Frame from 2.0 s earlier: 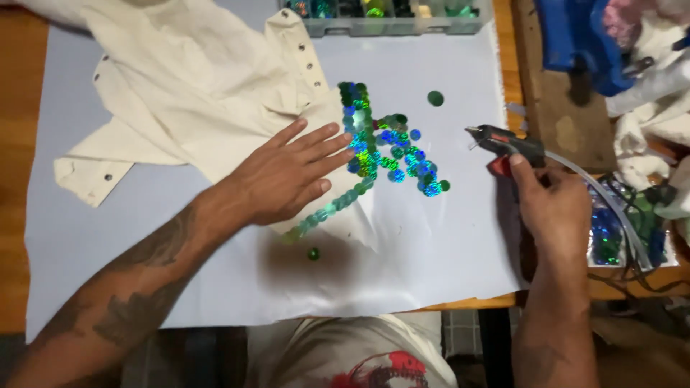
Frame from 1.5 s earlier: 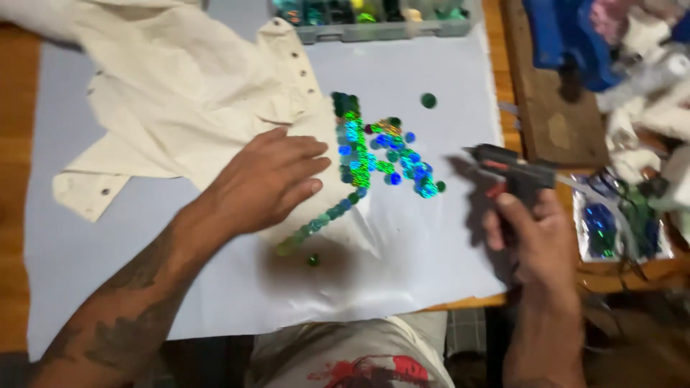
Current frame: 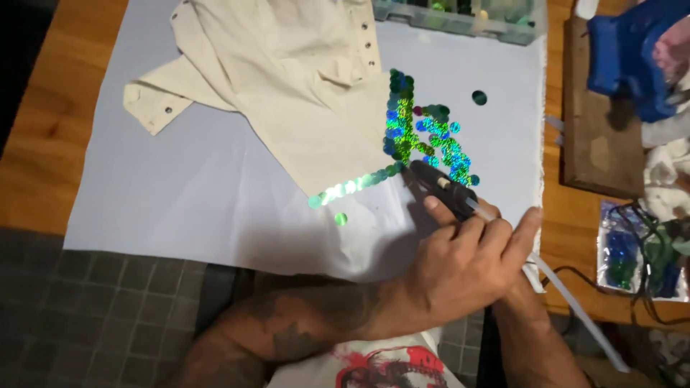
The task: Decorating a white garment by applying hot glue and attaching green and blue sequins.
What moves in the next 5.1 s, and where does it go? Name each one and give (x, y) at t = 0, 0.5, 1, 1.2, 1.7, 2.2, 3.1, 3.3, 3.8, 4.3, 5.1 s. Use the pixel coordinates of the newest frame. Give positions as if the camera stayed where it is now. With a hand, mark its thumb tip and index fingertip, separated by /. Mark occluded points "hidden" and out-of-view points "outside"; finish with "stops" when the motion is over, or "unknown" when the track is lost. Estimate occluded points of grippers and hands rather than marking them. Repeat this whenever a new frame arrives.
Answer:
black hot glue gun: (448, 194) (441, 180) (440, 175) (441, 175) (440, 174) (437, 173) (430, 179) (428, 179) (422, 180) (415, 180) (379, 183)
left hand: (521, 231)/(538, 210) (483, 218)/(489, 207) (467, 211)/(475, 195) (469, 209)/(475, 197) (470, 208)/(476, 197) (471, 210)/(473, 202) (457, 214)/(461, 210) (459, 217)/(462, 208) (451, 218)/(458, 199) (446, 215)/(453, 201) (444, 211)/(445, 197)
right hand: (462, 232)/(446, 205) (459, 218)/(447, 190) (456, 221)/(449, 196) (454, 220)/(450, 195) (454, 225)/(453, 197) (454, 224)/(457, 195) (452, 222)/(457, 192) (451, 219)/(458, 190) (455, 216)/(462, 185) (459, 210)/(464, 181) (465, 193)/(466, 153)

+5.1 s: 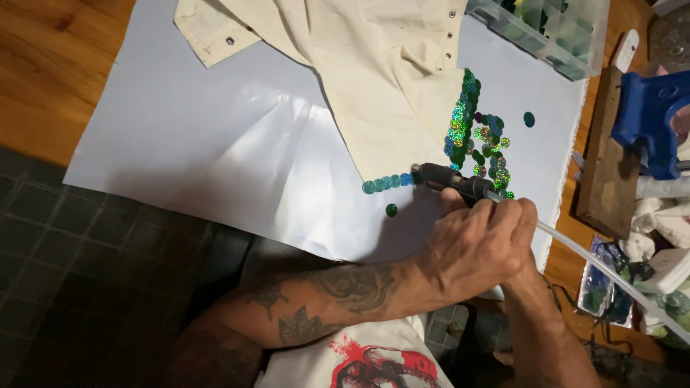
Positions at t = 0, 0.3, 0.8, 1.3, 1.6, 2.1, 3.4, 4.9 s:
black hot glue gun: (459, 183) (485, 192) (619, 219) (576, 179) (553, 187) (564, 187) stops
green sequin: hidden hidden hidden hidden hidden hidden (517, 164) (491, 171)
left hand: (519, 224)/(513, 210) (562, 230)/(570, 218) (514, 308)/(529, 302) (388, 185)/(390, 177) (442, 203)/(436, 197) (472, 158)/(475, 159) (513, 177)/(512, 168) (464, 159)/(463, 163)
right hand: (544, 211)/(529, 170) (574, 223)/(547, 177) (616, 236)/(571, 217) (560, 204)/(587, 174) (563, 214)/(578, 175) (523, 253)/(547, 224) (524, 163)/(516, 163) (500, 179)/(498, 181)

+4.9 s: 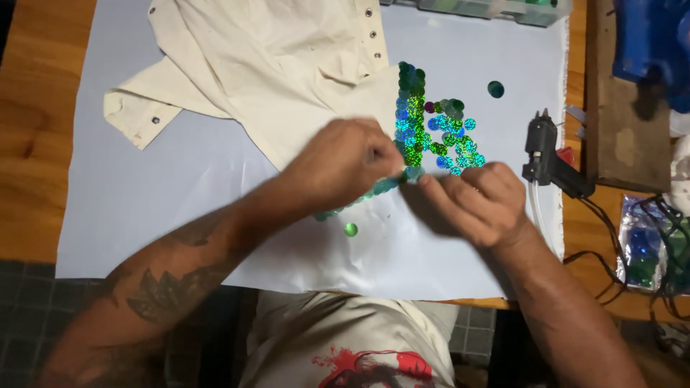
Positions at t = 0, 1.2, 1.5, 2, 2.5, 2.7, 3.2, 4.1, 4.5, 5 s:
green sequin: (413, 172) (405, 169) (409, 170) (401, 168) stops
green sequin: hidden hidden hidden hidden hidden hidden hidden (469, 174) (436, 153) (414, 144)
left hand: (392, 164)/(395, 167) (376, 150)/(378, 174) (377, 156)/(385, 177) (359, 147)/(379, 172) (359, 136)/(370, 155) (358, 137)/(372, 156) (347, 139)/(382, 147) (388, 135)/(374, 138) (415, 169)/(421, 157) (401, 146)/(409, 151)
right hand: (426, 178)/(426, 180) (415, 178)/(413, 175) (424, 185)/(418, 176) (414, 182)/(404, 169) (411, 183)/(399, 173) (415, 181)/(400, 173) (532, 138)/(502, 120) (470, 175)/(475, 170) (438, 159)/(434, 147) (444, 143)/(441, 130)

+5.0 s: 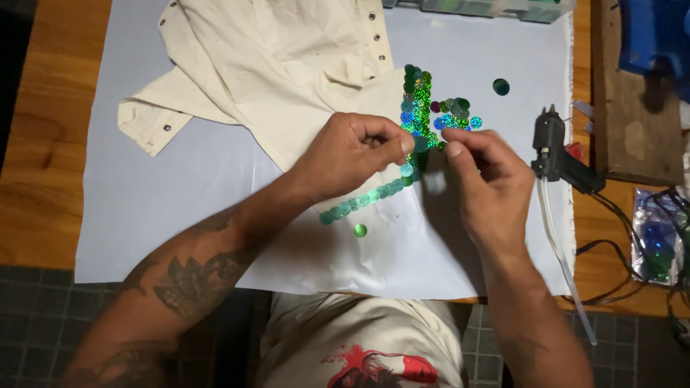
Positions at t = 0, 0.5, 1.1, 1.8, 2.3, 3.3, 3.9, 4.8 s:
green sequin: (419, 143) (413, 140) (412, 156) (402, 170) (395, 175) stops
left hand: (406, 146)/(414, 151) (403, 154)/(408, 163) (405, 156)/(404, 161) (381, 138)/(375, 152) (382, 149)/(374, 160) (377, 161)/(367, 167) (369, 172)/(386, 182) (357, 146)/(384, 142)
right hand: (449, 141)/(446, 129) (422, 155)/(421, 145) (412, 161)/(416, 156) (429, 154)/(429, 146) (402, 181)/(401, 176) (402, 183)/(399, 179) (544, 154)/(533, 141) (493, 148)/(492, 146)

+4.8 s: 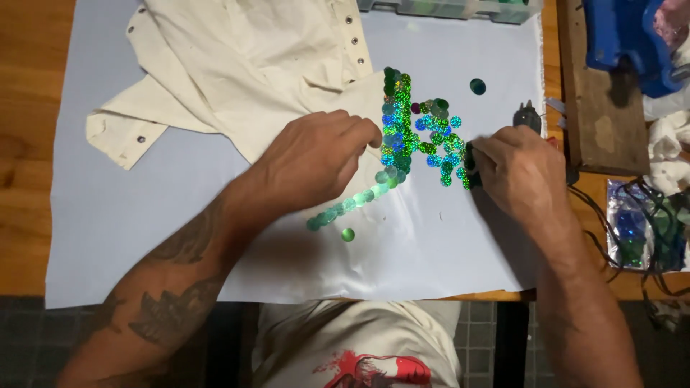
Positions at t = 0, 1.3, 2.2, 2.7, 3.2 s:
green sequin: (471, 148) (381, 184) stops
left hand: (344, 150)/(371, 145) (363, 171)/(361, 172) (347, 170)/(356, 190) (349, 178)/(355, 194) (336, 173)/(356, 183)
right hand: (477, 147)/(476, 145) (399, 192)/(398, 190) (384, 193)/(381, 190) (425, 191)/(411, 174) (509, 185)/(506, 178)

